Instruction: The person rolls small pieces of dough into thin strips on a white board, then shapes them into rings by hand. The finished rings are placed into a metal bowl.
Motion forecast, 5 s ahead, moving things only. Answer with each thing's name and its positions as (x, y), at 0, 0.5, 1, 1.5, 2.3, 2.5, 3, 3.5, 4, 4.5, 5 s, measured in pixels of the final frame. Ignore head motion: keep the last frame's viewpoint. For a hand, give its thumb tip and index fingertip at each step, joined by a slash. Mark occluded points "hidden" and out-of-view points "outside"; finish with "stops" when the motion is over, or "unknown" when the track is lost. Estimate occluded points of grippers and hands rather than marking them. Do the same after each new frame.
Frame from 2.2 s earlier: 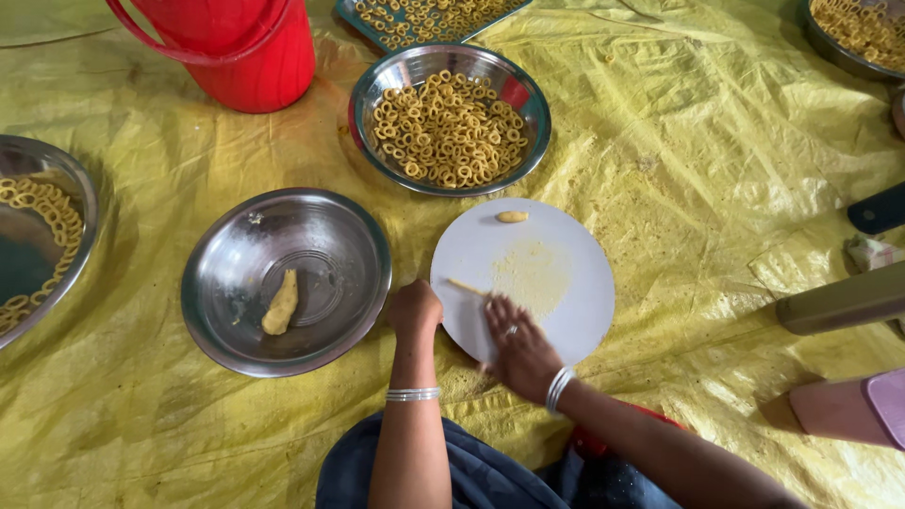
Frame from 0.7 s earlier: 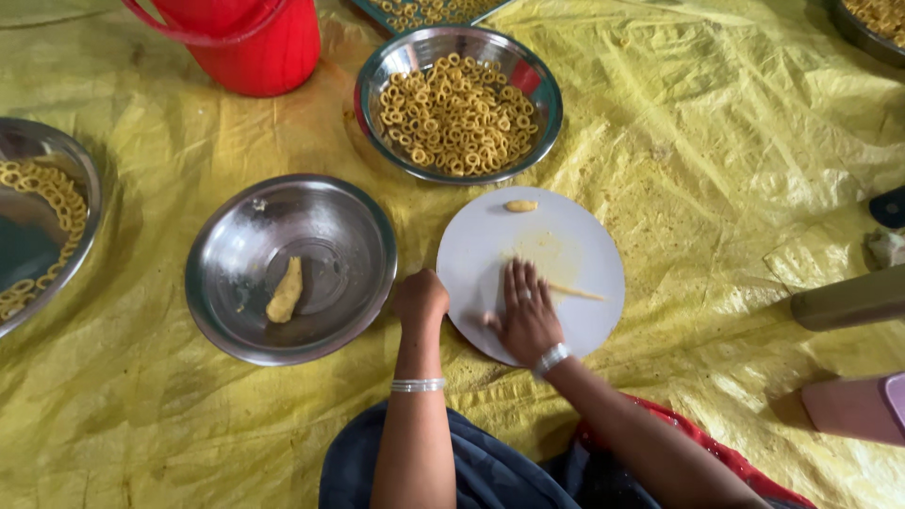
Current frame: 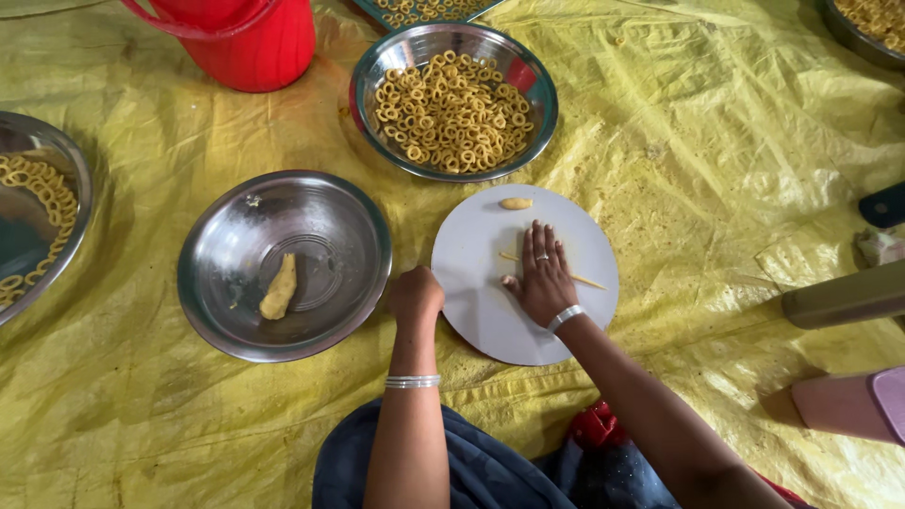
thin dough strip: (552, 270) (545, 271) (543, 278) (540, 280) (539, 265) (538, 267) (535, 254) (530, 298) (531, 294) (529, 286) (515, 282)
right hand: (498, 284)/(529, 232) (497, 292)/(524, 239) (514, 304)/(546, 256) (517, 322)/(544, 268) (536, 235)/(574, 196) (527, 247)/(566, 203) (529, 224)/(554, 179) (492, 334)/(507, 266) (469, 316)/(469, 251) (465, 300)/(467, 238) (499, 285)/(505, 233)

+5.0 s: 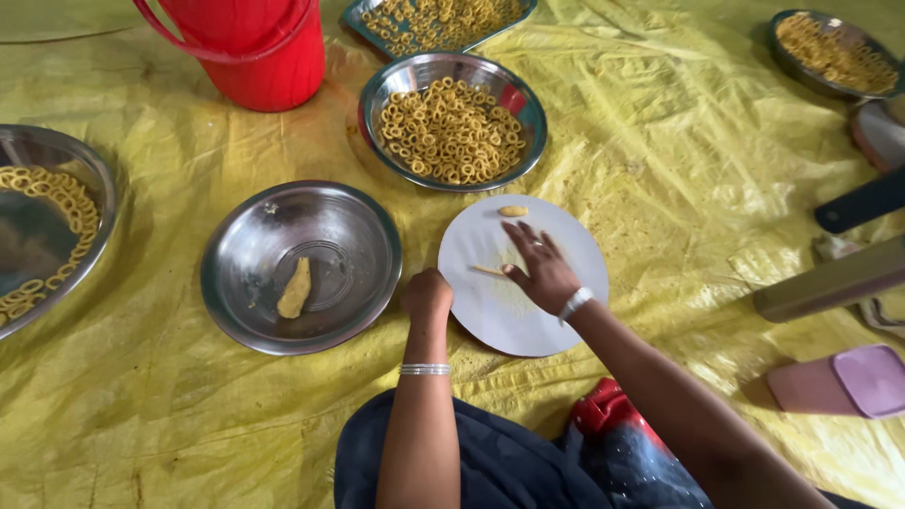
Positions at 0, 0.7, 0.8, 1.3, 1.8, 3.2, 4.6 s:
thin dough strip: (515, 279) (524, 276) (524, 276) (524, 276) (524, 276) (548, 327) (513, 260)
left hand: (442, 287)/(437, 287) outside outside outside outside (511, 309)/(510, 288) (535, 241)/(532, 234)
right hand: (501, 275)/(505, 228) (613, 422)/(647, 385) (613, 424)/(653, 390) (635, 440)/(624, 415) outside (586, 246)/(577, 234) (546, 257)/(543, 239)

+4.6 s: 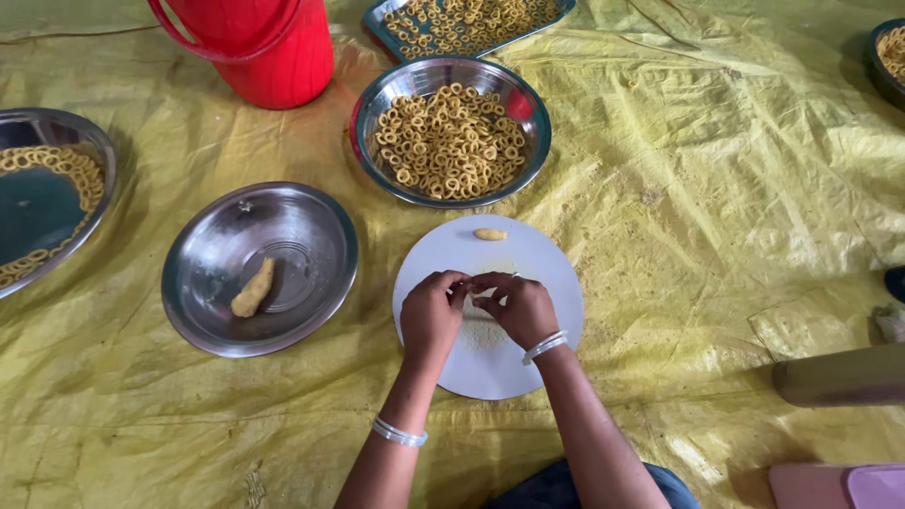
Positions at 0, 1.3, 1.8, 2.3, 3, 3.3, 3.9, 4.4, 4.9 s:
small dough ring: hidden hidden hidden hidden (479, 316) (475, 316) (485, 305) (472, 236) hidden
left hand: (463, 285)/(462, 277) (464, 293)/(466, 285) (472, 282)/(461, 256) (470, 289)/(467, 272) (476, 305)/(460, 270) (471, 305)/(461, 272) (476, 297)/(478, 289) (467, 227)/(468, 232) (473, 287)/(500, 269)
right hand: (476, 303)/(476, 284) (496, 288)/(496, 276) (487, 285)/(488, 278) (482, 295)/(478, 286) (486, 302)/(470, 291) (483, 302)/(476, 296) (508, 305)/(496, 290) (508, 304)/(499, 292) (506, 295)/(502, 287)

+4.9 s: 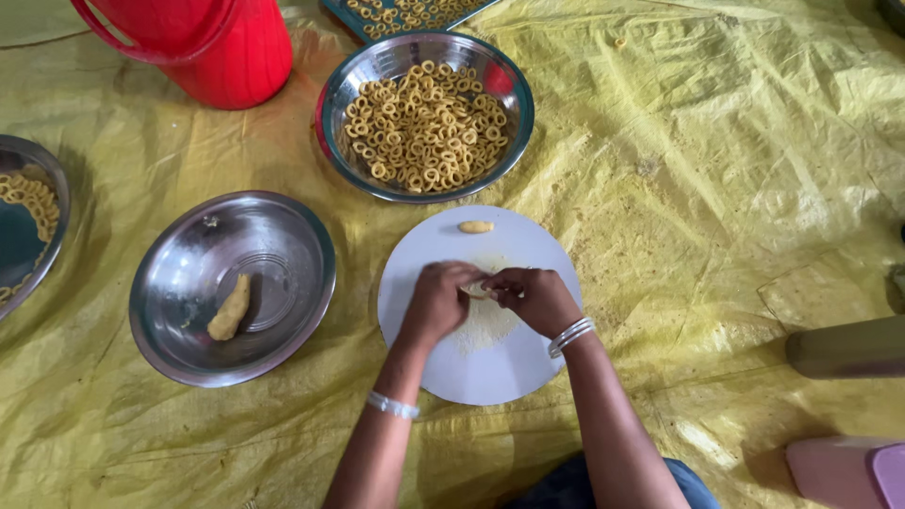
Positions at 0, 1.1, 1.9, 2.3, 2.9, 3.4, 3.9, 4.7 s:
thin dough strip: (477, 290) (461, 272) (476, 291) hidden hidden hidden (507, 311) (512, 333)
small dough ring: hidden hidden hidden (481, 332) (473, 353) (469, 350) (428, 169) hidden
left hand: (460, 288)/(488, 267) (461, 278)/(465, 272) (471, 293)/(475, 301) (477, 318)/(480, 323) (472, 339)/(472, 348) (468, 339)/(468, 344) (431, 178)/(432, 173) (567, 321)/(574, 256)
right hand: (497, 293)/(492, 285) (486, 269)/(482, 262) (485, 288)/(481, 278) (479, 318)/(465, 308) (478, 344)/(468, 333) (503, 309)/(495, 303) (511, 309)/(505, 311) (569, 237)/(577, 212)

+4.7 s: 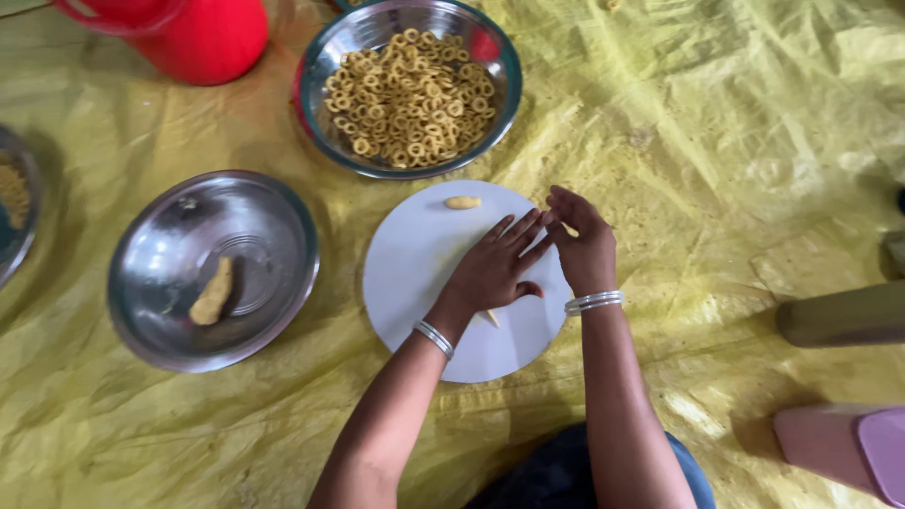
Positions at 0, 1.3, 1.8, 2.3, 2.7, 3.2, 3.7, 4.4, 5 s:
thin dough strip: (489, 311) hidden (487, 276) (477, 278) (476, 270) hidden hidden (468, 285) (468, 268)
left hand: (545, 300)/(553, 235) (507, 299)/(482, 252) (509, 303)/(482, 257) (505, 317)/(469, 261) (504, 303)/(465, 252) (519, 312)/(487, 261) (523, 293)/(483, 246) (512, 339)/(473, 290) (494, 311)/(461, 260)
right hand: (548, 215)/(558, 190) (588, 200)/(594, 179) (582, 200)/(586, 182) (581, 202)/(583, 184) (577, 203)/(581, 185) (572, 203)/(576, 184) (575, 201)/(579, 181) (571, 201)/(574, 183) (568, 203)/(571, 186)

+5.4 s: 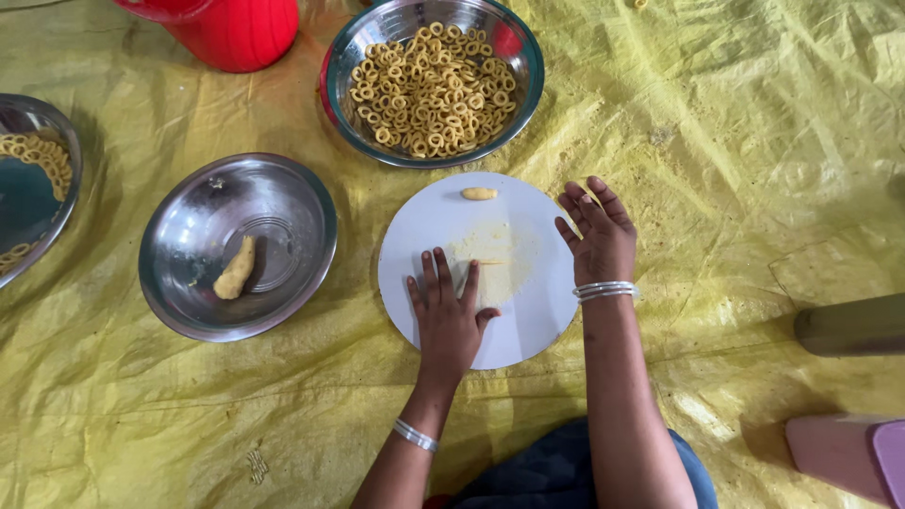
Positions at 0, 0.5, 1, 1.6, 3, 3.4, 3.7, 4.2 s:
thin dough strip: (479, 262) (480, 266) (476, 274) hidden (470, 268) (463, 264) (450, 253) (452, 254)
left hand: (502, 305)/(474, 258) (504, 308)/(476, 261) (524, 316)/(492, 268) (524, 311)/(489, 266) (425, 298)/(424, 285) (456, 278)/(462, 269) (438, 259)/(446, 258) (443, 254)/(447, 250)
right hand: (586, 201)/(590, 183) (584, 202)/(587, 184) (580, 201)/(582, 184) (580, 202)/(582, 185) (465, 272)/(464, 267) (465, 252)/(464, 244) stops

